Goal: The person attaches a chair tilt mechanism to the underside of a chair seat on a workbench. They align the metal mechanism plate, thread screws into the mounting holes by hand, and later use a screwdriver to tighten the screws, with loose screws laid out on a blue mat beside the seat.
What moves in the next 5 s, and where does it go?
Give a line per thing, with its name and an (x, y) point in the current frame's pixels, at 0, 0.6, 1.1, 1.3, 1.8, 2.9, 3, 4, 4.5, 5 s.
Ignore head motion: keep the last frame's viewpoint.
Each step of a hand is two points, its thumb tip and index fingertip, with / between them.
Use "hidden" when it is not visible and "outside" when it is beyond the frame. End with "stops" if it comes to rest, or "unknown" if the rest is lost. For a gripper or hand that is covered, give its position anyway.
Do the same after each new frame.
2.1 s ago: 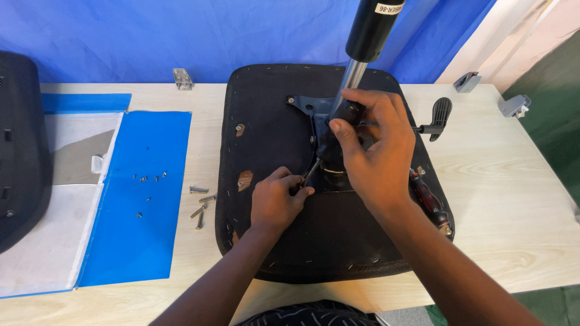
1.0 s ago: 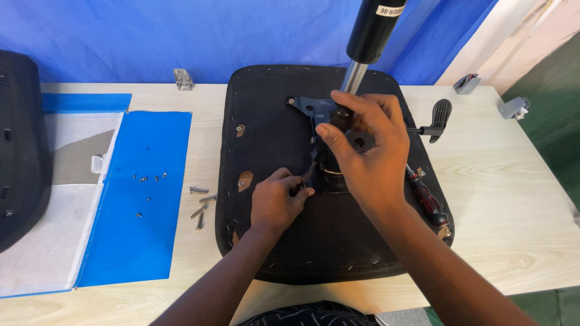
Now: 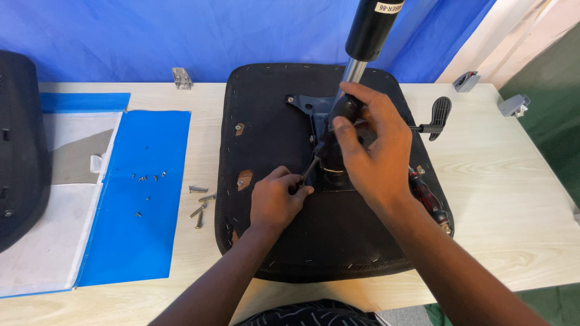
right hand: (338, 119)/(345, 84) (334, 117)/(340, 86) (340, 118)/(349, 81) (327, 120)/(347, 89) (328, 116)/(342, 86) (331, 115)/(337, 88) (324, 112)/(336, 92) (323, 125)/(343, 93) (333, 122)/(346, 98) (327, 128)/(340, 93)

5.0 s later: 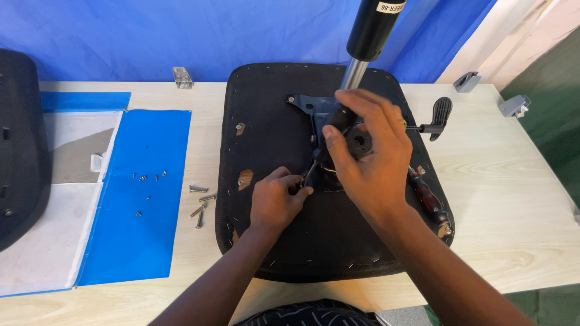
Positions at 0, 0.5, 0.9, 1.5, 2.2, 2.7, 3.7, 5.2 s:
right hand: (328, 128)/(341, 92) (326, 122)/(341, 92) (340, 127)/(349, 93) (336, 129)/(351, 93) (328, 129)/(351, 91) (329, 130)/(350, 89) (340, 125)/(352, 84) (340, 134)/(353, 88)

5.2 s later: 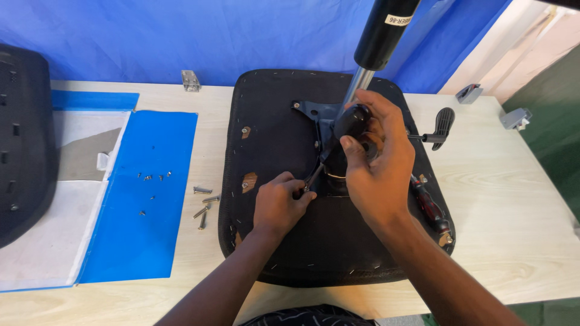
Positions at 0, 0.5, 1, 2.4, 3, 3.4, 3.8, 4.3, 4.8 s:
black-handled screwdriver: (335, 145) (369, 150) (382, 157) (364, 168) (355, 168) (347, 166) (351, 161) (382, 165) (360, 174)
short silver screw: (305, 189) (303, 191) (309, 194) (311, 189) (295, 183) (281, 175) (286, 176) stops
left hand: (313, 196)/(304, 187) (312, 193)/(305, 189) (311, 200)/(310, 186) (312, 201)/(306, 195) (301, 183)/(291, 183) (289, 181)/(278, 169) (293, 184)/(290, 170) (291, 185)/(289, 173) (290, 185)/(286, 186)
right hand: (345, 139)/(359, 94) (370, 145)/(397, 110) (370, 154)/(396, 125) (355, 166)/(383, 145) (345, 168)/(371, 145) (338, 163)/(361, 139) (344, 160)/(367, 134) (384, 161)/(411, 134) (355, 170)/(382, 141)

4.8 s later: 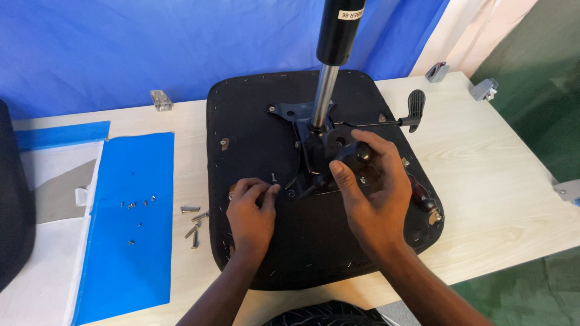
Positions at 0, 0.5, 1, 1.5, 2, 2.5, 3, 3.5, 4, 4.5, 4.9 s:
black-handled screwdriver: (339, 168) (282, 161) (268, 159) (256, 141) (236, 149) (229, 153) (227, 152) (227, 151) (219, 150) (217, 150) (218, 143)
left hand: (276, 187)/(272, 189) (243, 205)/(239, 193) (235, 198)/(217, 175) (232, 202)/(224, 194) (233, 200)/(229, 194) (234, 200)/(228, 196) (232, 200)/(228, 198) (235, 202)/(229, 201) stops
right hand: (334, 165)/(356, 134) (278, 158)/(295, 122) (261, 161)/(276, 119) (250, 138)/(269, 93) (226, 154)/(236, 107) (219, 160)/(225, 114) (214, 157)/(221, 112) (215, 141)/(236, 131) (211, 150)/(223, 140) (224, 158)/(210, 151) (213, 150)/(208, 127)

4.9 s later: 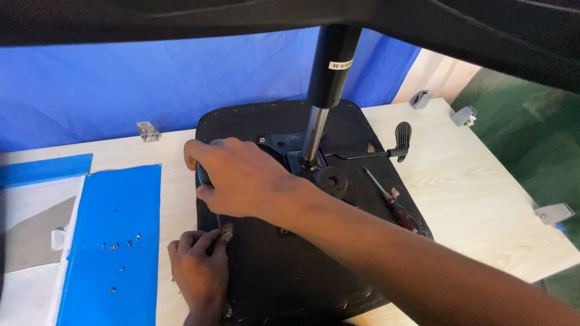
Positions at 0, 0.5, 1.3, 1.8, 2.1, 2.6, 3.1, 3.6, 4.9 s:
black-handled screwdriver: (207, 184) (195, 195) (214, 216) (217, 218) (217, 223) (215, 220) (202, 194) stops
right hand: (201, 192)/(195, 169) (196, 211)/(186, 183) (188, 199)/(212, 185) (199, 195)/(215, 187) (194, 195)/(210, 186) (196, 196)/(215, 188) (201, 202)/(208, 195) (201, 205)/(212, 199) (179, 212)/(236, 198)

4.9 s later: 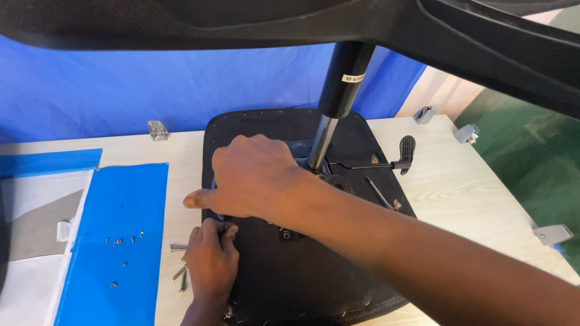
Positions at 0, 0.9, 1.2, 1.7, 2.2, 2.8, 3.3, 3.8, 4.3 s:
black-handled screwdriver: (216, 192) (221, 223) (209, 194) (210, 192) (213, 194) (219, 201) (222, 196) stops
left hand: (232, 227)/(224, 232) (234, 229)/(222, 232) (232, 230)/(222, 226) (225, 235)/(222, 229) (226, 239)/(218, 236) (230, 236)/(223, 228) (231, 236)/(223, 230) (223, 237)/(215, 243) (230, 236)/(221, 234)
right hand: (193, 206)/(248, 197) (224, 209)/(219, 195) (193, 214)/(212, 193) (200, 198)/(198, 176) (211, 209)/(195, 161) (200, 203)/(197, 174) (215, 197)/(210, 165) (216, 200)/(218, 163) (212, 203)/(225, 162)

